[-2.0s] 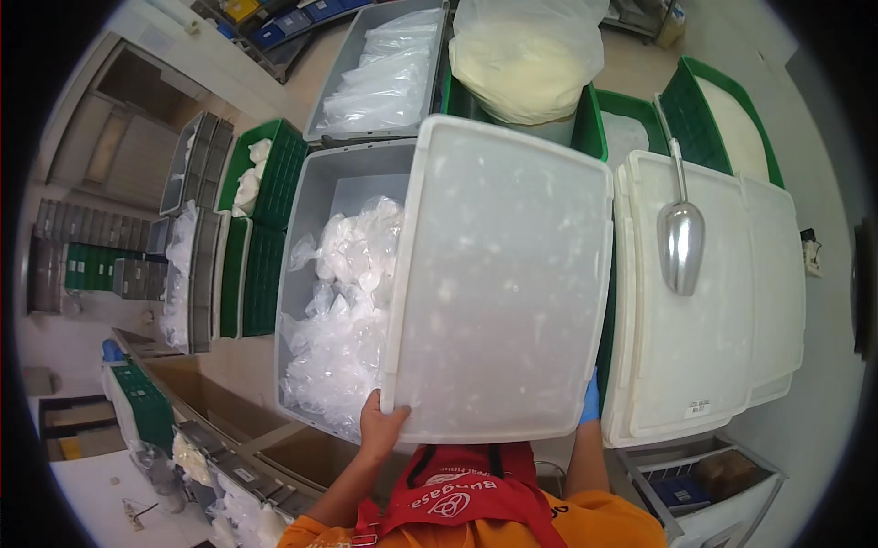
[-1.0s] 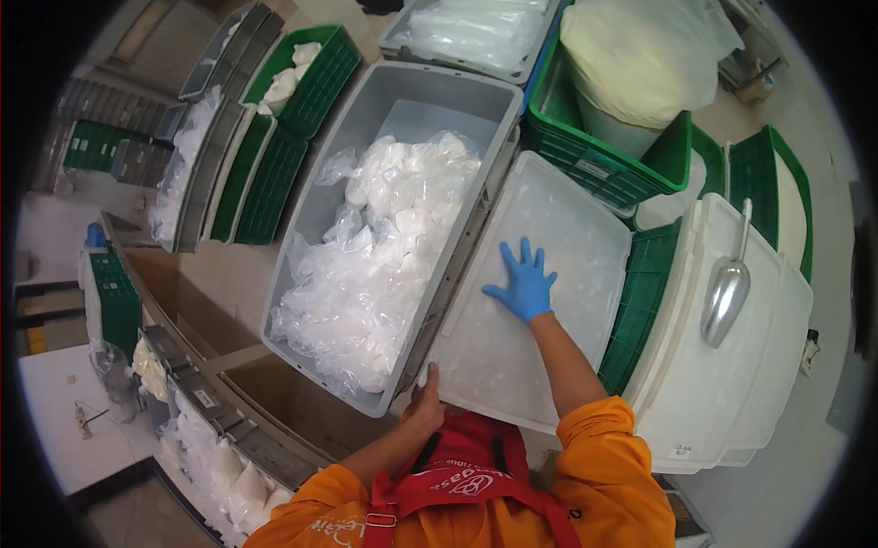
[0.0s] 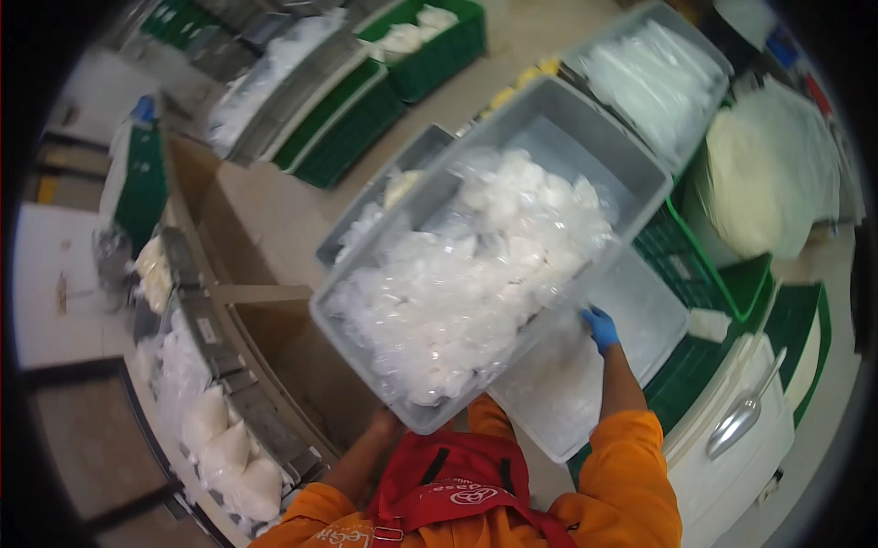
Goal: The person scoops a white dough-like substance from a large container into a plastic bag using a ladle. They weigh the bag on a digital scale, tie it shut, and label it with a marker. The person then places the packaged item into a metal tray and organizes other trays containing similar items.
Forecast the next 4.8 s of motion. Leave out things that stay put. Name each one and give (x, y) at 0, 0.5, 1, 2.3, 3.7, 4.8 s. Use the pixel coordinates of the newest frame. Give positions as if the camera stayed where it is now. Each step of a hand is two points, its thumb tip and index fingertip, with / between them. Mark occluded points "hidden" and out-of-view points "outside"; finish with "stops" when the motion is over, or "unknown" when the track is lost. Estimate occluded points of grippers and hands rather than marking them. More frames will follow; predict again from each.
translucent white plastic lid: (593, 349) (619, 374) stops
left hand: (402, 396)/(405, 394) (351, 356)/(357, 356) (279, 298)/(285, 297) (333, 187)/(336, 188) (447, 136)/(449, 128) (448, 132)/(449, 126)
right hand: (585, 319)/(595, 310) (635, 323)/(639, 314) (572, 275)/(621, 253) (579, 280)/(618, 272) (555, 114)/(596, 95) (553, 109)/(594, 90)

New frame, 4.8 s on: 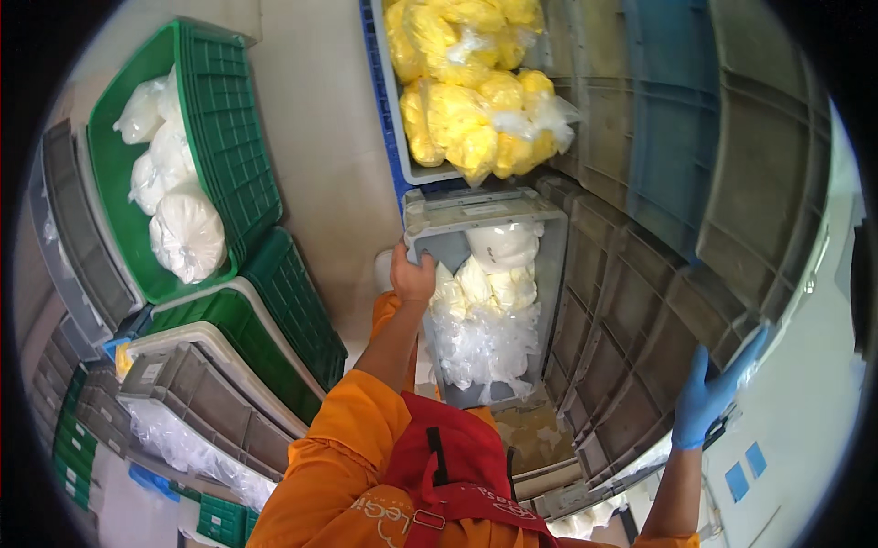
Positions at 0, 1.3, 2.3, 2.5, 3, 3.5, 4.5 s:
gray bin partly filled with white bags: (716, 318) (656, 457) (488, 410) (467, 386) (495, 337) (503, 336) (503, 336)
gray bin full of small clear bags: hidden hidden (674, 407) (674, 407) (674, 407) (675, 401) (561, 401)
left hand: (424, 253)/(405, 238) (678, 311)/(673, 281) (408, 470)/(397, 442) (387, 446)/(367, 409) (419, 311)/(414, 286) (444, 354)/(415, 327) (526, 390)/(536, 361)
right hand: (713, 349)/(765, 325) (601, 483)/(601, 483) (520, 452)/(520, 444) (528, 437)/(525, 431) (513, 421)/(514, 422) (580, 432)/(578, 422) (494, 455)/(500, 447)

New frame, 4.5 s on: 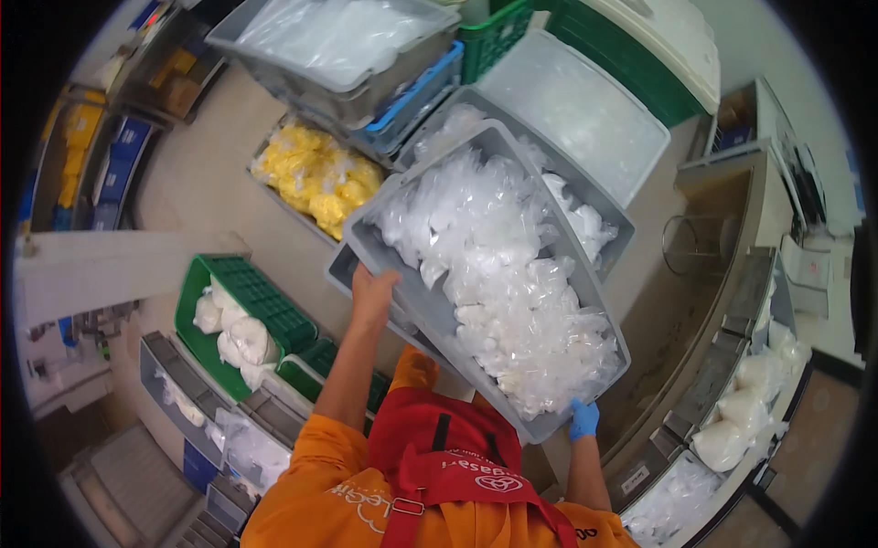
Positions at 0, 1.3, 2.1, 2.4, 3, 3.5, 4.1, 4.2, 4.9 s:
gray bin full of small clear bags: (487, 274) (336, 261) (443, 285) (454, 297) stops
bunch of small clear bags of white powder: hidden hidden hidden (444, 244) (419, 279) (393, 379) (408, 397) (418, 385) (398, 403)
left hand: (397, 272)/(391, 254) (372, 308)/(357, 298) (353, 288)/(332, 272) (446, 253)/(448, 240) (399, 286)/(407, 265) (385, 392)/(391, 345) (407, 378)/(402, 347) (420, 370)/(418, 343) (405, 401)/(390, 379)
right hand: (572, 400)/(578, 390) (612, 394)/(609, 394) (567, 392)/(578, 387) (558, 385)/(571, 383) (549, 340)/(557, 329) (497, 253)/(495, 249) (468, 303)/(467, 303) (442, 344)/(442, 339) (521, 373)/(535, 359)

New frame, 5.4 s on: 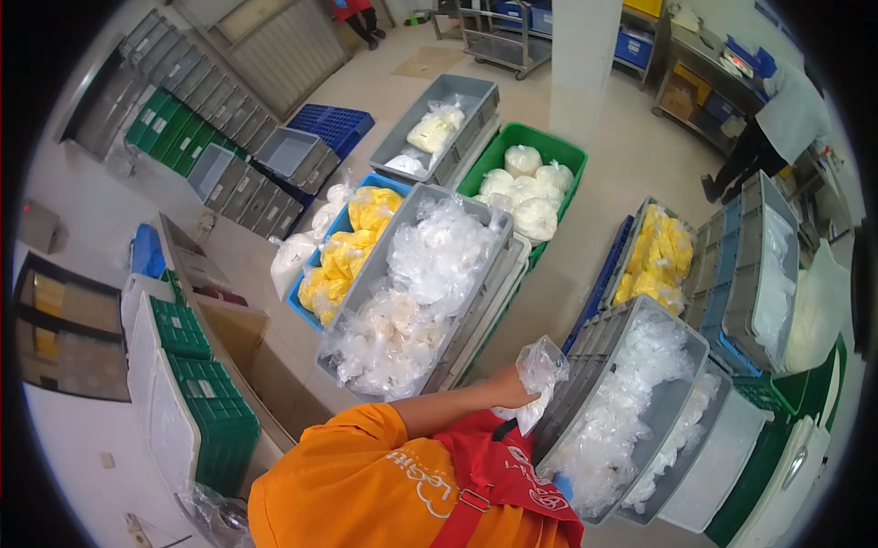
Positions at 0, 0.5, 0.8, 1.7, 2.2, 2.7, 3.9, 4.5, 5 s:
bunch of small clear bags of white powder: (535, 384) (426, 377) (338, 376) (331, 417) (295, 474) outside outside outside (188, 498)
large tied bag of white powder: outside outside outside outside outside outside outside (247, 454) (256, 344)
left hand: (538, 400)/(538, 378) (427, 381)/(429, 356) (341, 369)/(343, 349) (338, 413)/(321, 392) (289, 470)/(281, 463) outside outside outside (173, 492)/(175, 488)
right hand: (543, 482)/(553, 482) (578, 493)/(593, 496) (554, 386)/(561, 369) (325, 405)/(322, 403) (290, 439)/(278, 428) (307, 538)/(305, 536) outside (235, 457)/(239, 454) (252, 342)/(254, 338)

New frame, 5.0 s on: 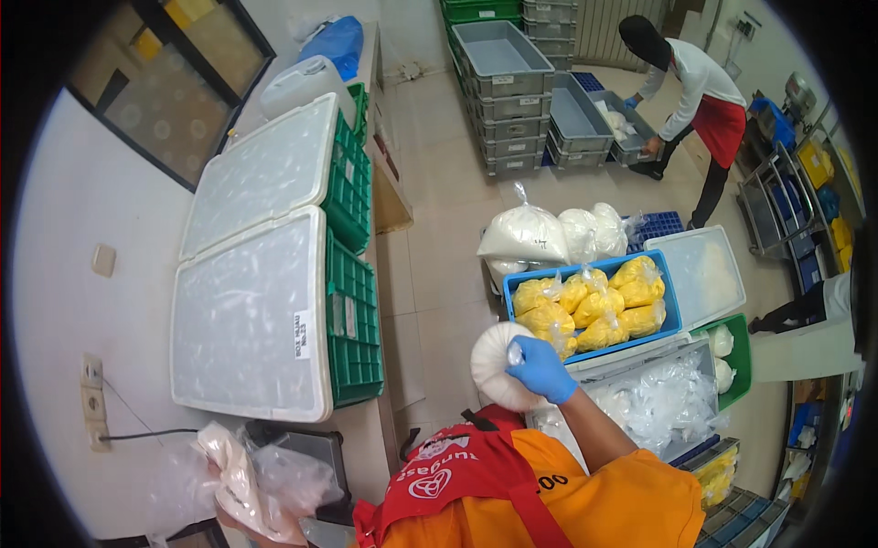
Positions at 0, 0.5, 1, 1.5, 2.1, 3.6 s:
bunch of small clear bags of white powder: (247, 482) (215, 364) (222, 271) (303, 108) (426, 55) (477, 71)
large tied bag of white powder: (508, 366) (508, 282) (491, 219) (479, 157) (537, 137) (554, 106)
left hand: (224, 467)/(219, 444) (186, 327)/(189, 313) (206, 216)/(209, 217) (313, 66)/(318, 73) (435, 26)/(439, 32) (499, 43)/(489, 49)
right hand: (511, 366)/(514, 359) (506, 265)/(511, 261) (480, 194)/(483, 192) (479, 130)/(477, 129) (536, 104)/(548, 104) (567, 107)/(566, 109)

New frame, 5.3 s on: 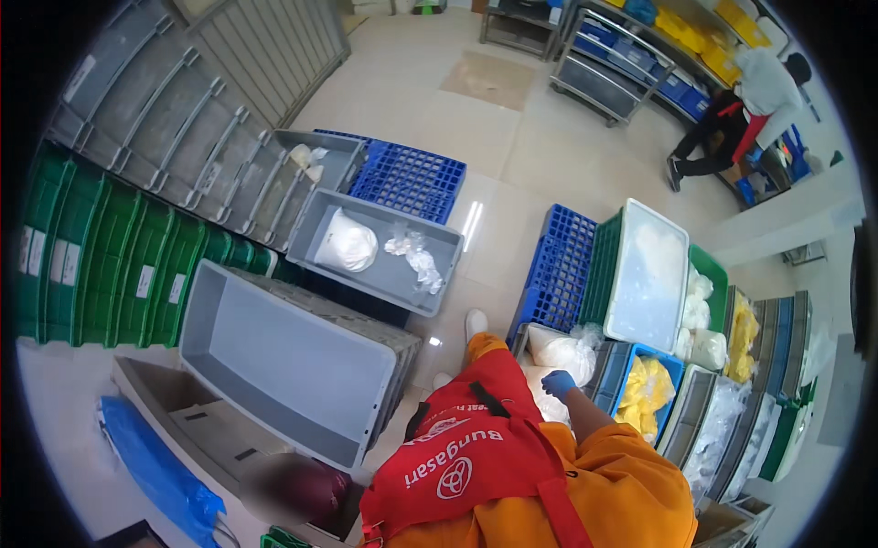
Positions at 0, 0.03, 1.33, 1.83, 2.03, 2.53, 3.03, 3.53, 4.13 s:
left hand: (402, 462)/(401, 463) (402, 461)/(401, 462) (481, 203)/(472, 202) (581, 103)/(578, 99) (627, 95)/(626, 94) (586, 113)/(580, 113) (681, 131)/(679, 132) (708, 151)/(704, 151) (761, 211)/(760, 212)
right hand: (541, 380)/(541, 382) (541, 380)/(542, 382) (600, 279)/(598, 285) (618, 215)/(616, 221) (634, 191)/(629, 195) (628, 223)/(624, 228) (725, 166)/(722, 170) (713, 214)/(708, 215) (774, 276)/(771, 276)

